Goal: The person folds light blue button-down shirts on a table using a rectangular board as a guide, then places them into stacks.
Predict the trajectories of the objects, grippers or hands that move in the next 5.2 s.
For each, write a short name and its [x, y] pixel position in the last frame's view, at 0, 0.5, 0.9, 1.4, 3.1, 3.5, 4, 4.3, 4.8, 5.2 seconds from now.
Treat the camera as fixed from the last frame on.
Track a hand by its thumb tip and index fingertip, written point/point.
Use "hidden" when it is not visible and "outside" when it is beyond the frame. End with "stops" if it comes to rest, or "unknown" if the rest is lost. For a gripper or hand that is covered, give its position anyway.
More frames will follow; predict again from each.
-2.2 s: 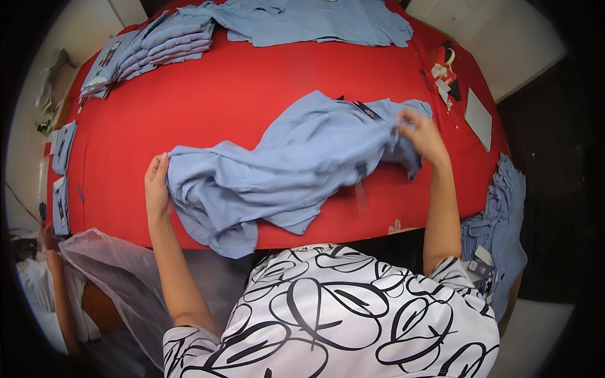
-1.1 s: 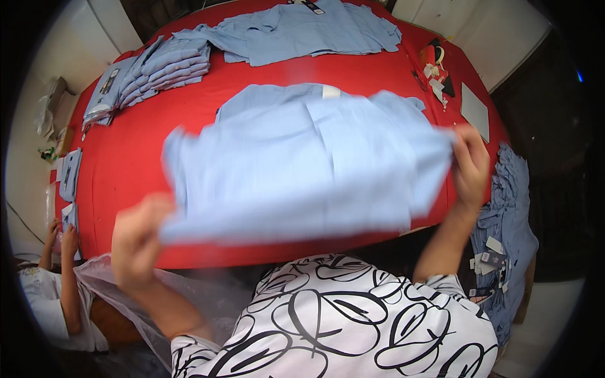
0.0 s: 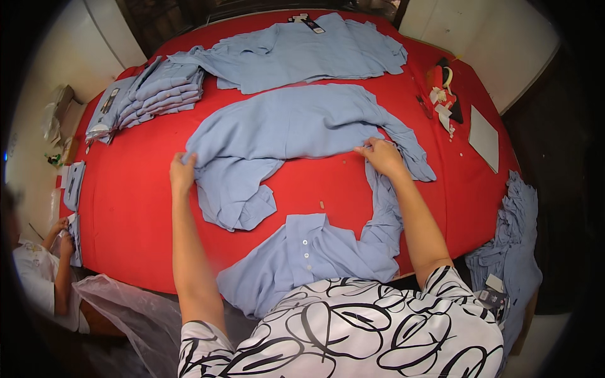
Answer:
light blue button-down shirt: [293, 123] [271, 134] outside [291, 68] stops
light blue button-down shirt: [307, 257] [307, 257] [307, 257] [307, 257] [209, 178] [183, 226] stops
large clear plastic bag of packed shirts: [142, 321] [142, 321] [142, 321] [142, 321] [142, 321] [142, 321] [157, 345] [147, 329] [131, 321] [157, 343]
left hand: [191, 154]/[184, 151] [127, 121]/[131, 110] outside [220, 173]/[217, 169] [206, 351]/[198, 344] outside [204, 365]/[195, 364] [200, 348]/[185, 341] [188, 343]/[175, 331] [178, 357]/[174, 347]
right hand: [359, 150]/[369, 145] [426, 79]/[425, 82] outside [364, 137]/[363, 136] [199, 90]/[196, 79] [216, 306]/[203, 297] [202, 311]/[202, 303] [216, 312]/[214, 301] [224, 310]/[223, 300] [208, 329]/[209, 325]

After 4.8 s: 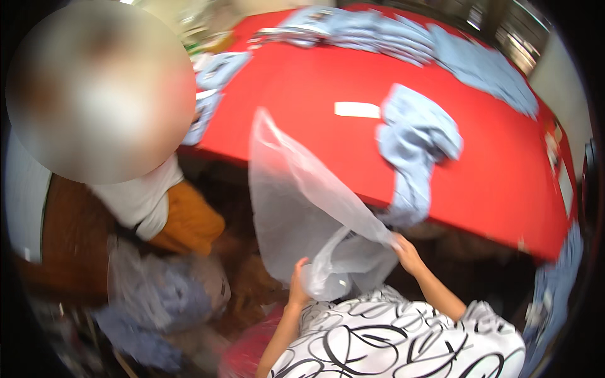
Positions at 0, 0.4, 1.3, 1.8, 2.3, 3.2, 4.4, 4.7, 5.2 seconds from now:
large clear plastic bag of packed shirts: [312, 222] [327, 262] [265, 289] [267, 313] [373, 336] [442, 323] [407, 255] [408, 241] [395, 222]
left hand: [321, 278]/[309, 261] [286, 296]/[284, 283] [258, 322]/[259, 319] [273, 318]/[272, 319] [306, 321]/[308, 321] [383, 332]/[379, 330] unknown
right hand: [392, 245]/[388, 237] [359, 265]/[354, 263] [377, 284]/[369, 274] [394, 329]/[387, 327] [408, 347]/[404, 344] [449, 314]/[447, 303] [437, 282]/[429, 275] [436, 270]/[427, 264] [423, 265]/[412, 260]

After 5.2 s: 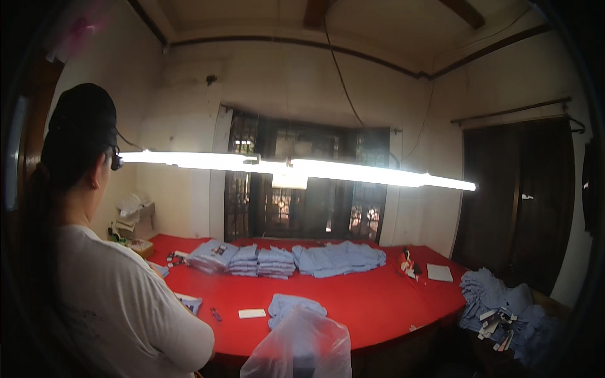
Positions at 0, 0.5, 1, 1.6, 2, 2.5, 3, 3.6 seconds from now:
light blue button-down shirt: [293, 308] [293, 308] [293, 308] [293, 308] [293, 308] [293, 308] [293, 308] [293, 322]
large clear plastic bag of packed shirts: [301, 350] [291, 375] outside outside outside outside outside outside
right hand: outside outside [329, 370]/[321, 373] [343, 362]/[331, 365] [338, 361]/[329, 363] [336, 362]/[337, 360] [336, 360]/[331, 360] [321, 313]/[314, 309]

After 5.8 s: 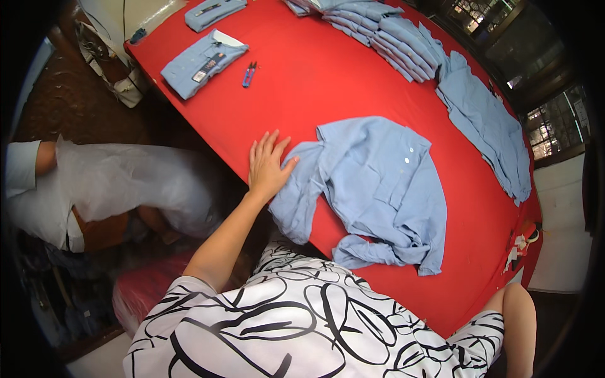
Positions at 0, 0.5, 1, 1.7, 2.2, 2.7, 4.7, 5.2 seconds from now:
light blue button-down shirt: [378, 184] [378, 184] [378, 184] [378, 184] [395, 161] [390, 210] [510, 118] [510, 118]
left hand: [290, 152]/[283, 136] [83, 358]/[87, 359] unknown

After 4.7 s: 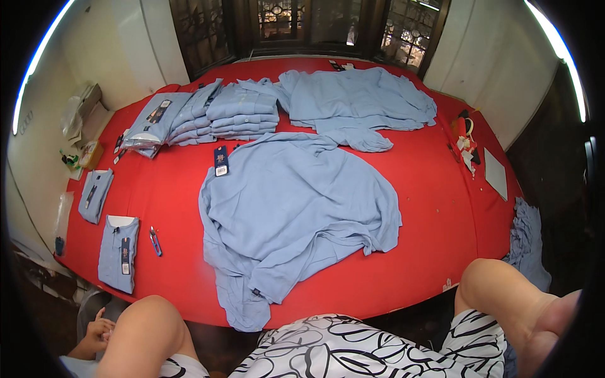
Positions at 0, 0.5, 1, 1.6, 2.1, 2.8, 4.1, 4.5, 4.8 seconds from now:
light blue button-down shirt: [293, 208] [293, 208] [293, 208] [309, 238] [335, 254] [312, 280] [303, 229] stops

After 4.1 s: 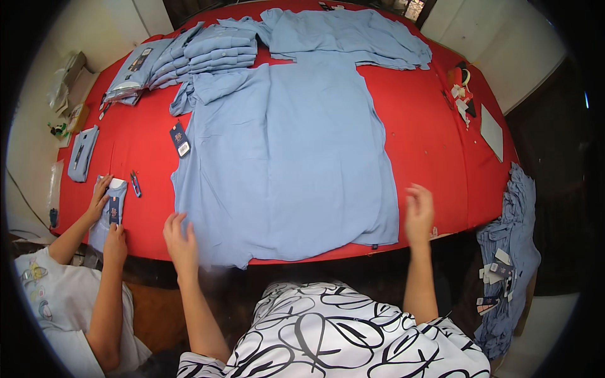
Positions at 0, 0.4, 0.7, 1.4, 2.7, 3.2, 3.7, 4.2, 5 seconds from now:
white rectangular sheets: [492, 132] [492, 132] [492, 132] [492, 132] [492, 132] [492, 132] [489, 130] [499, 138] [461, 93]
left hand: [190, 225]/[183, 213] [204, 223]/[190, 211] [206, 172]/[196, 161] [187, 111]/[181, 108] [280, 147]/[272, 128] [266, 149]/[261, 130] [242, 156]/[236, 137] [258, 152]/[252, 134] [260, 149]/[250, 135]
right hand: [409, 201]/[409, 193] [386, 228]/[399, 209] [372, 165]/[380, 149] [355, 86]/[365, 75] [371, 126]/[378, 115] [491, 153]/[487, 153] [490, 152]/[498, 158] [500, 162]/[505, 164] [478, 125]/[480, 117]

